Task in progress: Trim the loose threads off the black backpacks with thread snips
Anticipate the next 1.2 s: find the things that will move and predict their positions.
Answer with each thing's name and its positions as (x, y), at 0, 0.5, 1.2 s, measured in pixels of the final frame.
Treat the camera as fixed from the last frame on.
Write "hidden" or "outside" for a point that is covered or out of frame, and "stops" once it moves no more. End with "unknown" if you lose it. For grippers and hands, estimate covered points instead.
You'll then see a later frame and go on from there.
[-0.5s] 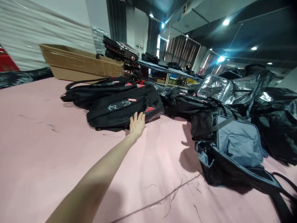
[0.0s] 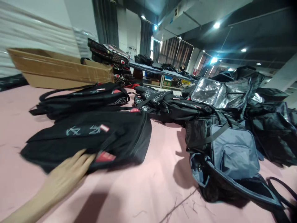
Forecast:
black backpack with white symbols and red accents: (90, 140) (75, 147) (53, 156)

